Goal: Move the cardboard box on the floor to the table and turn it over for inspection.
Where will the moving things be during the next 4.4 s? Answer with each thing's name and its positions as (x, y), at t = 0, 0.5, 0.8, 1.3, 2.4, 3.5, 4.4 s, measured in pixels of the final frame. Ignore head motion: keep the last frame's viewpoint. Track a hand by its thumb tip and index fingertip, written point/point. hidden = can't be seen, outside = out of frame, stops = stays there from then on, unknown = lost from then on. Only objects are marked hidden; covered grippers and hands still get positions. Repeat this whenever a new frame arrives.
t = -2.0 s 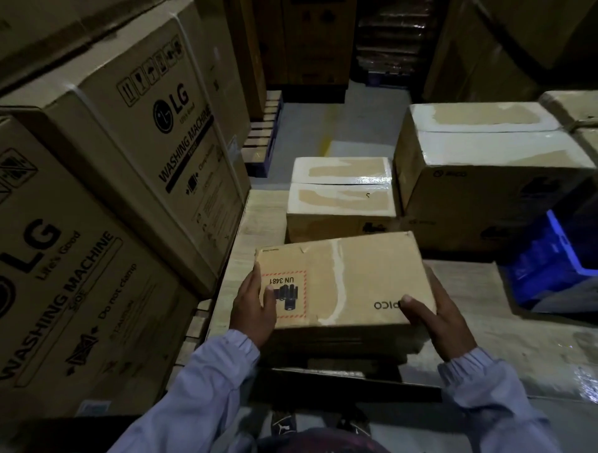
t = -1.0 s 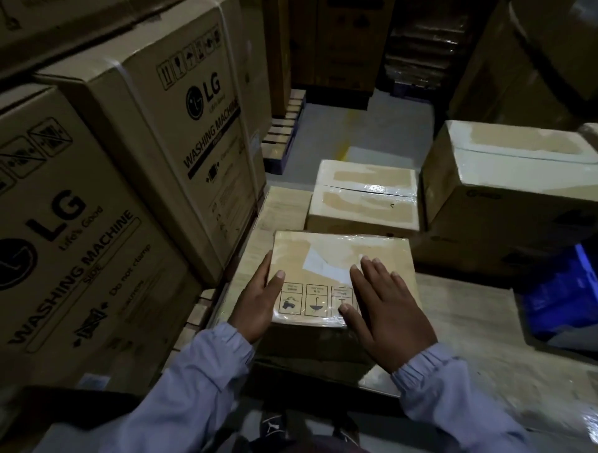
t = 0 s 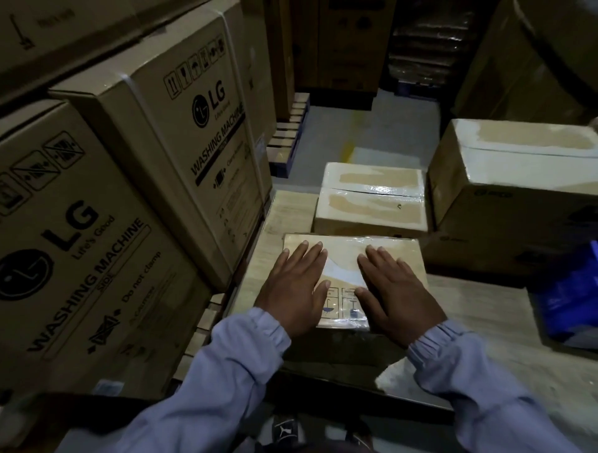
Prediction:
taped PICO cardboard box: (350, 299) (349, 302) (350, 303) (354, 302) (335, 308) (335, 311) (334, 314)
left hand: (327, 281)/(325, 247) (338, 285)/(333, 244) (323, 272)/(313, 241) (301, 266)/(294, 249) (282, 289)/(270, 268) (297, 312)/(287, 274) (327, 310)/(314, 272)
right hand: (357, 287)/(359, 252) (379, 279)/(383, 245) (391, 278)/(399, 241) (438, 291)/(410, 282) (380, 313)/(399, 283) (315, 323)/(324, 291) (372, 306)/(379, 274)

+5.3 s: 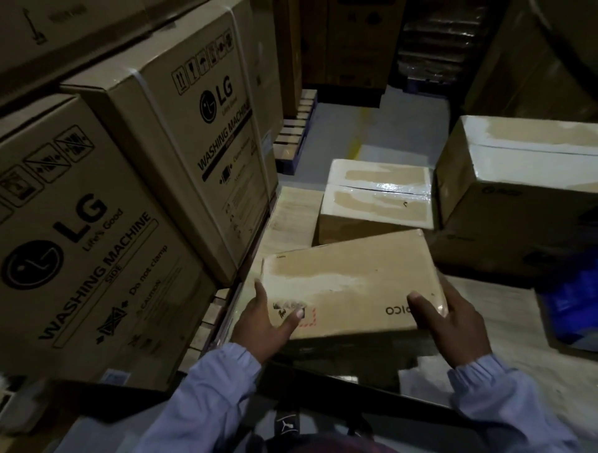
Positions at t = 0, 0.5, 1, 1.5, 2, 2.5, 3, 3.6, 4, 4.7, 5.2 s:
taped PICO cardboard box: (348, 297) (390, 284) (346, 280) (324, 293) (324, 295) (328, 293) (326, 294) (324, 304) (343, 318) (350, 321) (348, 321)
left hand: (302, 310)/(259, 275) (323, 291)/(310, 274) (307, 260)/(281, 229) (280, 284)/(268, 249) (297, 285)/(298, 254) (304, 263)/(291, 231) (271, 255)/(288, 270) (264, 282)/(272, 293) (309, 338)/(306, 338) (313, 277)/(302, 258) (298, 318)/(281, 297)
right hand: (415, 295)/(420, 266) (381, 284)/(401, 240) (380, 292)/(392, 257) (358, 293)/(371, 270) (345, 282)/(358, 256) (350, 265)/(362, 227) (380, 254)/(375, 255) (394, 269)/(392, 286) (408, 329)/(425, 315) (370, 358)/(380, 359) (413, 331)/(414, 323)

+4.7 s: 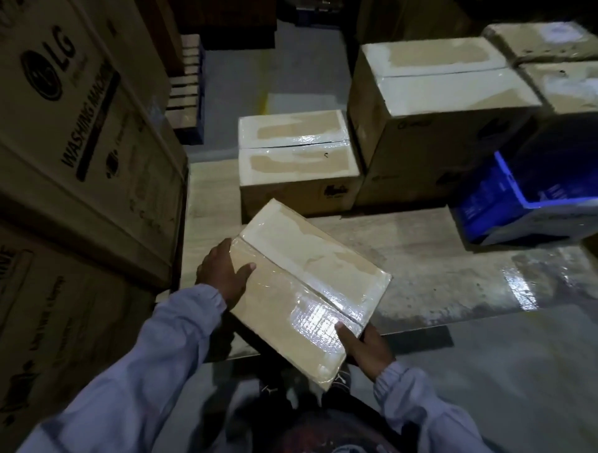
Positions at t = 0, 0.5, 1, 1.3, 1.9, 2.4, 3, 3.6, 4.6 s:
taped PICO cardboard box: (304, 294) (302, 295) (300, 293) (303, 288) (271, 213) (271, 125) (290, 84) (297, 100) (308, 101)
left hand: (253, 262)/(235, 245) (249, 312)/(224, 295) (243, 313)/(226, 303) (233, 297)/(230, 295) (178, 228)/(182, 214) (184, 129)/(171, 104) (221, 84)/(210, 64) (236, 102)/(228, 84) (279, 119)/(266, 120)
right hand: (331, 325)/(340, 318) (364, 283)/(363, 274) (356, 282)/(359, 275) (369, 276)/(376, 267) (364, 211)/(377, 178) (365, 105)/(364, 88) (350, 69)/(358, 55) (336, 102)/(349, 88) (348, 105)/(353, 90)

